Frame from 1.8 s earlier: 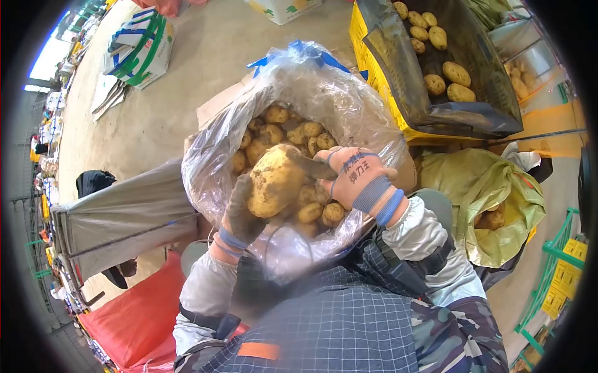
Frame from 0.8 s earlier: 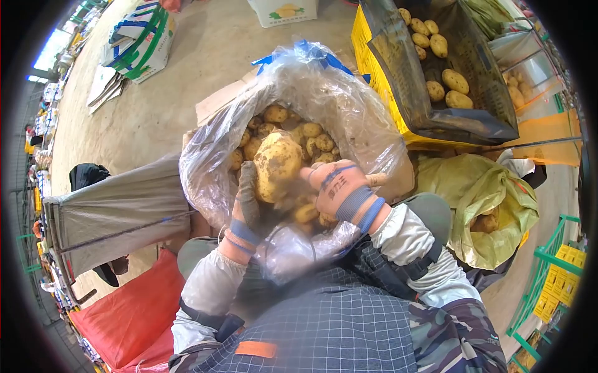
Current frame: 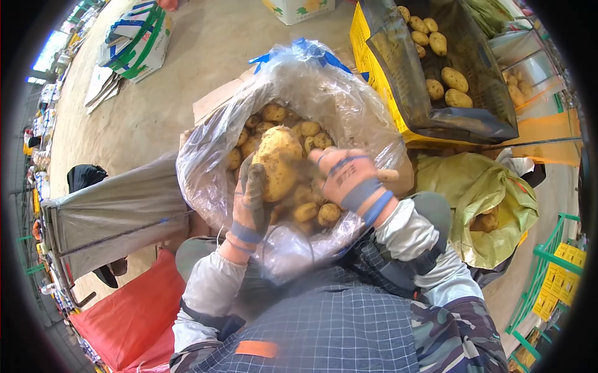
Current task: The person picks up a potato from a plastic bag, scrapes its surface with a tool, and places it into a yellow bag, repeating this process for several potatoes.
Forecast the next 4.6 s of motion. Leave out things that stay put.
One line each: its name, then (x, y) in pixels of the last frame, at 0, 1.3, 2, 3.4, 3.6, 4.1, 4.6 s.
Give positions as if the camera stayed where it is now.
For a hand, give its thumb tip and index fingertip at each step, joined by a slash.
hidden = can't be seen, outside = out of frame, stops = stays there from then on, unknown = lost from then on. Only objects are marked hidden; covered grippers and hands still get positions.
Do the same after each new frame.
wooden-handled scraping knife: (336, 168) (335, 153) (340, 147) (327, 148) (335, 141) (334, 152) (347, 144)
large oblong potato: (278, 163) (266, 158) (270, 164) (276, 148) (278, 149) (274, 145) (273, 149)
left hand: (259, 168)/(267, 151) (225, 155)/(266, 146) (227, 161)/(265, 151) (251, 170)/(268, 139) (265, 178)/(265, 134) (261, 169)/(259, 132) (253, 180)/(256, 131)
right hand: (319, 177)/(320, 159) (323, 156)/(321, 146) (334, 151)/(330, 136) (305, 151)/(304, 117) (321, 144)/(320, 113) (322, 157)/(315, 150) (330, 144)/(323, 129)

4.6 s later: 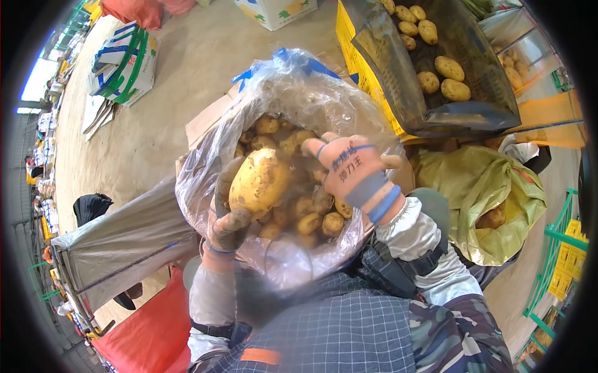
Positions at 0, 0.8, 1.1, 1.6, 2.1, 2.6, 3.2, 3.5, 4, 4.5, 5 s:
wooden-handled scraping knife: (338, 162) (312, 189) (309, 169) (301, 181) (311, 184) (300, 192) (439, 121) (409, 124) (325, 140) (308, 183) (298, 168)
large oblong potato: (259, 183) (243, 181) (236, 185) (244, 201) (249, 193) (259, 187) (436, 72) (429, 96) stops
medium oval potato: hidden hidden hidden hidden hidden hidden hidden hidden (239, 159) (256, 192) (253, 173)
left hand: (242, 219)/(242, 161) (247, 216)/(236, 163) (248, 215)/(223, 161) (277, 220)/(235, 167) (276, 212)/(246, 161) (278, 204)/(237, 159) (253, 180)/(244, 165) (240, 167)/(238, 143) (233, 177)/(235, 144) (253, 208)/(248, 184) (256, 198)/(243, 157)
right hand: (321, 164)/(311, 149) (285, 173)/(271, 150) (294, 171)/(299, 135) (287, 189)/(277, 156) (303, 193)/(286, 166) (270, 202)/(277, 158) (454, 90)/(437, 84) (421, 82)/(396, 73) (306, 143)/(310, 118) (292, 193)/(288, 166) (277, 188)/(261, 148)

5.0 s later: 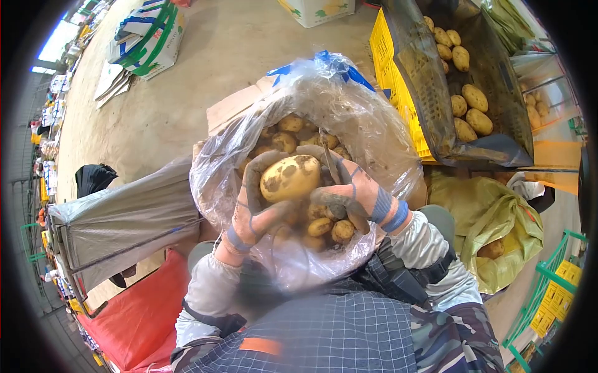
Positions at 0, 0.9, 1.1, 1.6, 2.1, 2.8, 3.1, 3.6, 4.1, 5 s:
wooden-handled scraping knife: (336, 180) (342, 188) (341, 194) (335, 199) (329, 200) (331, 181) (334, 176) (337, 184) (333, 182) (329, 190)
medium oval potato: (290, 178) (289, 196) (288, 193) (288, 191) (294, 197) (296, 187) (291, 192) (287, 191) (282, 183) (281, 176)
left hand: (291, 204)/(280, 159) (303, 223)/(294, 165) (300, 222)/(292, 166) (296, 215)/(292, 168) (305, 214)/(299, 177) (305, 206)/(290, 163) (283, 206)/(292, 162) (279, 192)/(291, 164) (263, 186)/(281, 161) (251, 163)/(290, 164)
right hand: (314, 197)/(300, 153) (327, 195)/(321, 160) (326, 201)/(318, 173) (321, 203)/(314, 176) (319, 204)/(313, 185) (326, 184)/(319, 163) (324, 182)/(313, 160) (327, 192)/(316, 162) (325, 184)/(316, 155) (313, 195)/(313, 174)

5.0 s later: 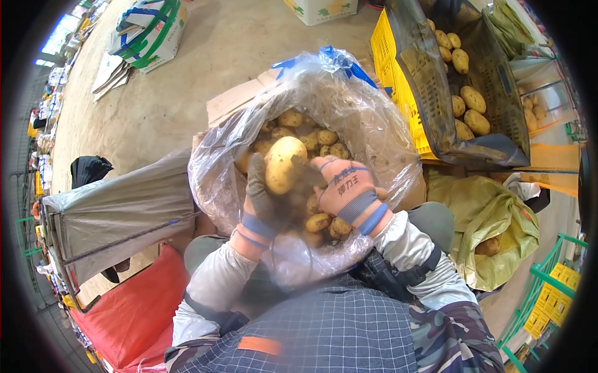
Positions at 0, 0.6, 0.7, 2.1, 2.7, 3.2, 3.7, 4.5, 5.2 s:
wooden-handled scraping knife: (332, 182) (332, 187) (333, 167) (454, 183) (380, 207) (353, 217) (366, 193) (380, 204) (384, 181)
medium oval potato: (285, 165) (287, 162) (293, 157) (495, 147) hidden hidden hidden hidden hidden
small yellow potato: hidden hidden hidden hidden (330, 225) (314, 220) (304, 201) (81, 229) hidden
left hand: (255, 151)/(294, 154) (261, 157)/(288, 152) (267, 163)/(280, 141) (333, 230)/(321, 216) (324, 240)/(329, 199) (321, 233)/(309, 193) (274, 190)/(304, 197) (103, 258)/(85, 245) (282, 223)/(273, 214)
right hand: (315, 186)/(316, 165) (317, 188)/(315, 169) (317, 171)/(317, 153) (484, 139)/(468, 128) (366, 207)/(375, 182) (332, 224)/(343, 199) (339, 203)/(339, 177) (349, 190)/(340, 180) (360, 188)/(364, 170)

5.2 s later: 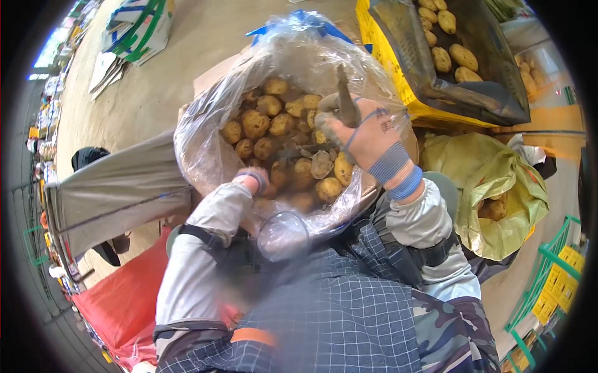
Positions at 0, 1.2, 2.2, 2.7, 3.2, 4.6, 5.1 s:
wooden-handled scraping knife: (349, 114) (320, 157) (322, 139) (309, 144) (295, 135) (316, 135) (318, 148)
roundish yellow potato: hidden (274, 160) (268, 149) (267, 151) (264, 148) (261, 130) (260, 130)
left hand: (269, 187)/(261, 180) (274, 182)/(274, 134) (263, 156)/(274, 128) (269, 147)/(263, 126) (231, 118)/(263, 124) (270, 149)/(257, 101) (272, 148)/(255, 103)
right hand: (320, 120)/(328, 106) (297, 166)/(301, 146) (304, 141)/(306, 130) (283, 150)/(287, 126) (276, 158)/(275, 116) (303, 142)/(306, 118) (301, 152)/(297, 132)

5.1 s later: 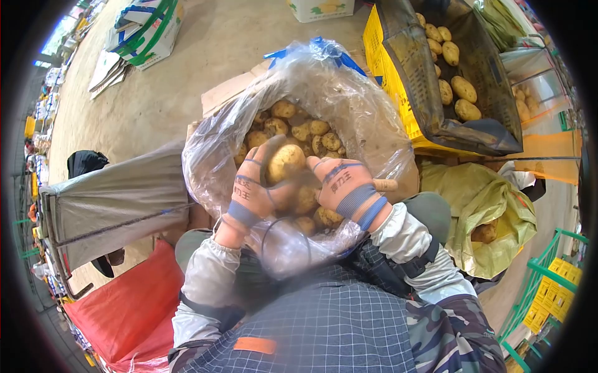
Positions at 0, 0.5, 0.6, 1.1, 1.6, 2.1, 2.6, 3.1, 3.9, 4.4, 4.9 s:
wooden-handled scraping knife: (335, 182) (337, 175) (338, 178) (328, 164) (331, 173) (331, 179) (330, 168) (421, 169) (406, 162) (381, 159) (388, 168)
roundish yellow potato: (286, 164) (282, 170) (282, 167) (290, 160) (286, 165) (281, 160) (302, 165) hidden hidden hidden hidden
small oval potato: hidden hidden hidden hidden hidden hidden hidden hidden (280, 206) (287, 190) hidden
left hand: (297, 183)/(281, 136) (271, 179)/(283, 140) (276, 174)/(280, 139) (259, 151)/(294, 155) (257, 146)/(303, 160) (255, 145)/(297, 154) (271, 162)/(297, 168) (281, 214)/(270, 199) (289, 201)/(281, 197) (274, 188)/(296, 172) (51, 240)/(39, 234)
right hand: (319, 184)/(314, 164) (324, 179)/(310, 156) (319, 187)/(304, 162) (309, 169)/(312, 136) (314, 175)/(318, 146) (318, 174)/(317, 158) (314, 175)/(313, 136) (426, 128)/(407, 115) (384, 139)/(377, 137) (356, 145)/(349, 138) (363, 147)/(355, 137)

